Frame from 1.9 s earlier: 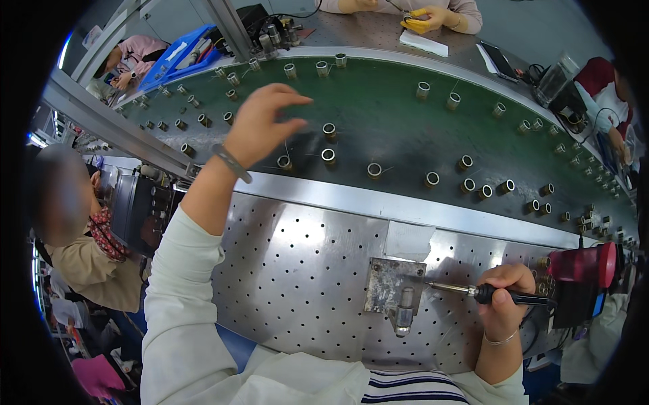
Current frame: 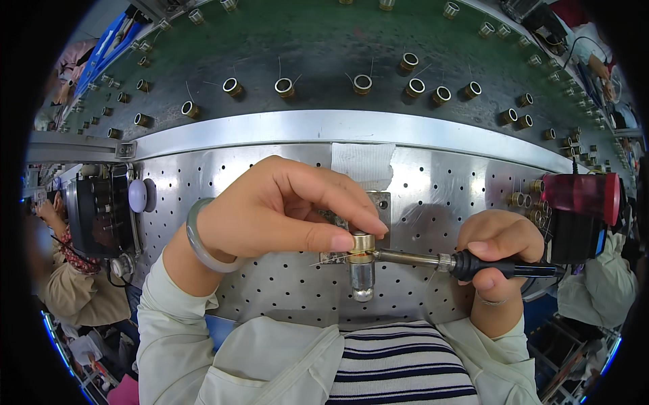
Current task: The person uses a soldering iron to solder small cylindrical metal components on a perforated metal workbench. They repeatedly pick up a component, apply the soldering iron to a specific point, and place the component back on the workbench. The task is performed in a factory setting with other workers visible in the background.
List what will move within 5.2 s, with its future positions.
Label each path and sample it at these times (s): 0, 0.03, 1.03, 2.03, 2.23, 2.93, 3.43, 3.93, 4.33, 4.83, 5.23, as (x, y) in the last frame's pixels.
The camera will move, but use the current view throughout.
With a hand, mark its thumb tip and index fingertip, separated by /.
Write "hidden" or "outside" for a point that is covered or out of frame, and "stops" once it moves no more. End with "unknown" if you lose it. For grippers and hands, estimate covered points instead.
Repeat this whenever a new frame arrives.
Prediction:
black-handled soldering iron: (463, 265) (464, 265) (465, 264) (460, 264) (460, 264) (482, 248) (473, 239) (478, 246) (462, 263) stops
small brass cylindrical component: (362, 246) (363, 246) (362, 243) (356, 243) (359, 243) (276, 93) (142, 89) stops
small brass cylindrical component: (232, 88) (232, 88) (232, 88) (232, 88) (232, 88) (232, 88) (232, 88) (353, 248) stops
left hand: (344, 253)/(371, 225) (344, 253)/(372, 225) (351, 253)/(374, 216) (341, 251)/(366, 222) (340, 255)/(369, 223) (260, 102)/(268, 81) (197, 92)/(190, 72) (338, 249)/(369, 215) (351, 250)/(374, 215) (340, 265)/(344, 245) (344, 255)/(362, 230)
right hand: (462, 282)/(475, 250) (462, 282)/(476, 250) (470, 282)/(479, 248) (462, 279)/(475, 245) (462, 281)/(474, 246) (500, 260)/(499, 232) (488, 242)/(488, 221) (490, 254)/(494, 230) (468, 277)/(477, 247) (464, 279)/(477, 245) (458, 287)/(474, 251)

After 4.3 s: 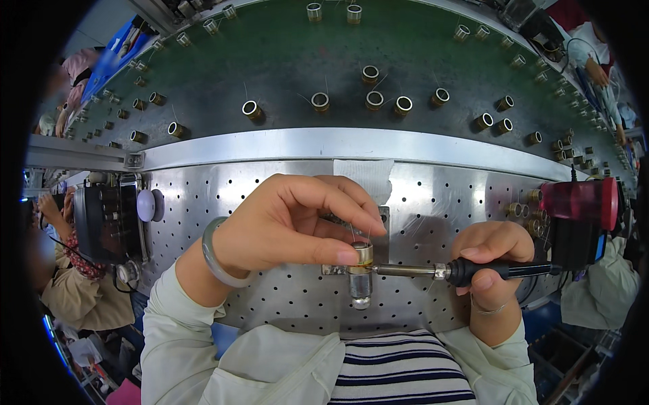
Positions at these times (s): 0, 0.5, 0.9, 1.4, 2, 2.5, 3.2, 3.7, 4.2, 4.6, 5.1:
black-handled soldering iron: (459, 272) (460, 272) (459, 276) (460, 275) (462, 269) (461, 269) (460, 274) (459, 274) (480, 246) (468, 233) (472, 242)
small brass cylindrical component: (362, 255) (364, 255) (362, 257) (361, 256) (363, 254) (364, 253) (359, 254) (361, 255) (204, 81) (183, 88) (159, 97)
small brass cylindrical component: (320, 102) (320, 102) (320, 102) (320, 102) (320, 102) (320, 102) (320, 102) (320, 102) (320, 102) (320, 102) (344, 225)
left hand: (356, 260)/(376, 228) (345, 274)/(349, 256) (349, 265)/(366, 242) (343, 268)/(372, 236) (347, 264)/(370, 229) (346, 275)/(347, 256) (346, 263)/(366, 240) (345, 267)/(372, 236) (219, 95)/(218, 75) (204, 84)/(198, 63) (333, 223)/(353, 193)
right hand: (465, 285)/(474, 256) (462, 287)/(474, 255) (456, 294)/(471, 261) (463, 289)/(475, 260) (469, 286)/(477, 254) (465, 289)/(477, 253) (459, 292)/(472, 259) (460, 290)/(472, 259) (498, 249)/(494, 231) (482, 234)/(483, 222) (487, 240)/(486, 227)

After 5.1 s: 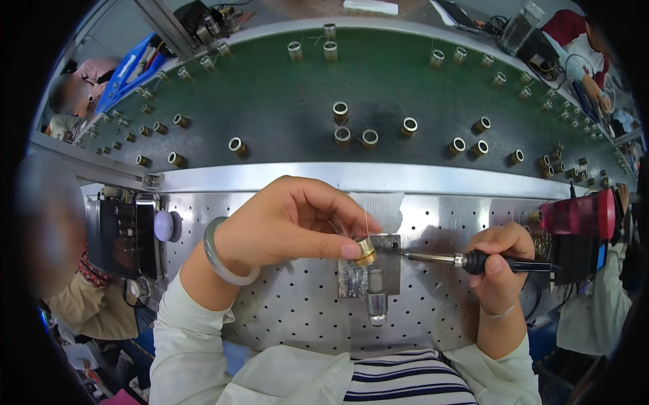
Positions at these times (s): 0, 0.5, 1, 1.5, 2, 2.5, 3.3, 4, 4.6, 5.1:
black-handled soldering iron: (475, 262) (468, 290) (466, 292) (465, 292) (465, 292) (478, 285) (465, 289) stops
small brass cylindrical component: (364, 251) (379, 280) (380, 280) (381, 279) (380, 280) (378, 278) stops
left hand: (352, 250)/(368, 223) (367, 286)/(387, 260) (362, 294)/(369, 278) (362, 293)/(371, 279) (365, 286)/(391, 263) (360, 289)/(388, 245) (369, 291)/(378, 270) (364, 296)/(371, 279) (363, 294)/(377, 272) (363, 284)/(388, 263)
right hand: (487, 260)/(487, 248) (475, 297)/(480, 274) (468, 305)/(477, 275) (465, 307)/(476, 278) (465, 309)/(476, 279) (486, 292)/(491, 269) (471, 305)/(477, 273) (469, 312)/(478, 275) stops

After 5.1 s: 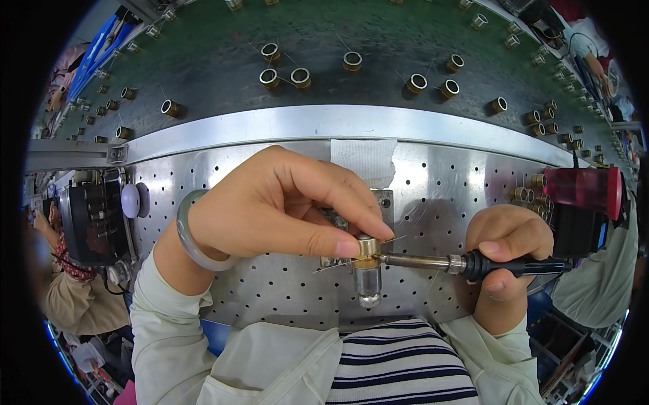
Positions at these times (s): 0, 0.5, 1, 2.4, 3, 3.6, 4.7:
black-handled soldering iron: (474, 265) (474, 266) (506, 242) (482, 205) (474, 270) (470, 266) (470, 266)
small brass cylindrical component: (367, 249) (367, 250) (250, 80) hidden (122, 101) stops
small brass cylindrical component: (270, 53) (270, 53) (270, 53) (391, 268) (378, 263) (371, 255) (366, 257)
left hand: (347, 257)/(378, 229) (350, 262)/(382, 225) (252, 96)/(257, 73) (293, 240)/(318, 204) (348, 264)/(365, 231) (352, 272)/(353, 254) (347, 262)/(375, 227)
right hand: (472, 289)/(487, 250) (476, 284)/(491, 250) (527, 248)/(519, 222) (455, 212)/(457, 203) (478, 285)/(488, 252) (472, 289)/(485, 248) (470, 283)/(484, 248)

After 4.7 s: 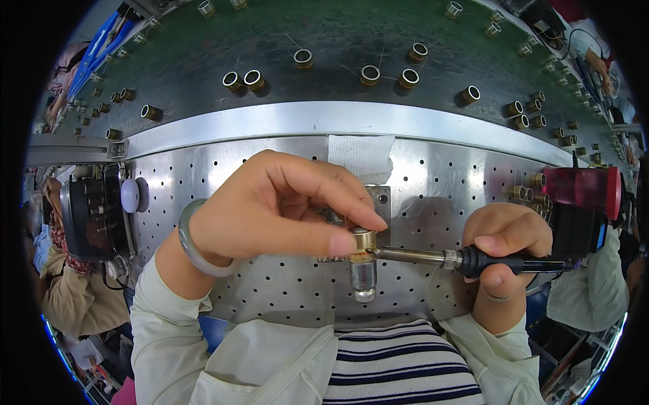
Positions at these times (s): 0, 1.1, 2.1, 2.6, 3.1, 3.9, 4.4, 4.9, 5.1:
black-handled soldering iron: (469, 261) (473, 261) (470, 261) (496, 248) (485, 241) (494, 246) (476, 262) stops
small brass cylindrical component: (363, 242) (364, 241) (363, 238) (363, 246) (137, 85) (127, 83) stops
small brass cylindrical component: (253, 80) (253, 80) (253, 80) (253, 80) (253, 80) (369, 248) (363, 243) stops
left hand: (345, 255)/(374, 221) (354, 261)/(361, 232) (344, 248)/(374, 218) (350, 255)/(380, 216) (140, 86)/(137, 73) (346, 262)/(365, 222) (346, 250)/(361, 219) (346, 261)/(351, 242) (348, 264)/(353, 245)
right hand: (470, 278)/(484, 243) (476, 280)/(489, 240) (468, 280)/(485, 246) (516, 260)/(514, 226) (499, 251)/(501, 223) (508, 254)/(511, 225) (482, 277)/(490, 246) (477, 278)/(490, 241) (474, 279)/(489, 241)

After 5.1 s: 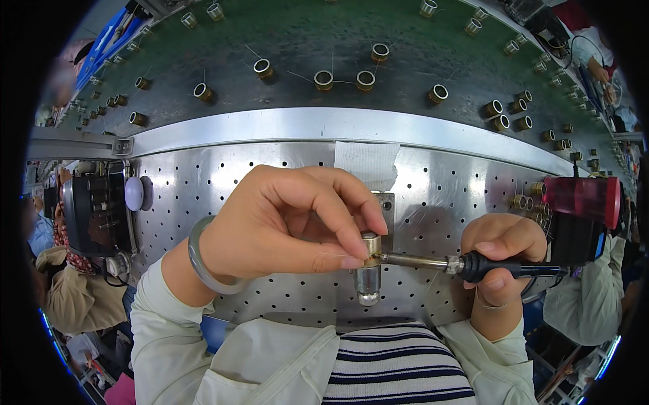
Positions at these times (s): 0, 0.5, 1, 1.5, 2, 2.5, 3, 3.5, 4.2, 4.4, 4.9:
black-handled soldering iron: (473, 266) (471, 268) (471, 269) (478, 267) (471, 271) (472, 272) (472, 272) (471, 272) (499, 250) (497, 248) (490, 240)
small brass cylindrical component: (371, 246) (368, 245) (369, 247) (371, 246) (371, 248) (370, 247) (371, 245) (370, 246) (347, 198) (173, 57) (132, 80)
left hand: (354, 269)/(360, 250) (354, 255)/(376, 225) (356, 260)/(381, 226) (355, 251)/(382, 220) (351, 262)/(364, 243) (350, 268)/(353, 250) (353, 268)/(356, 250) (350, 255)/(380, 225) (339, 212)/(359, 180) (185, 66)/(182, 51) (221, 78)/(206, 71)
right hand: (475, 285)/(490, 248) (470, 288)/(485, 250) (475, 282)/(487, 250) (486, 281)/(494, 248) (472, 284)/(484, 252) (471, 290)/(486, 253) (468, 296)/(485, 258) (468, 297)/(485, 259) (523, 261)/(514, 236) (519, 255)/(513, 227) (509, 246)/(505, 223)

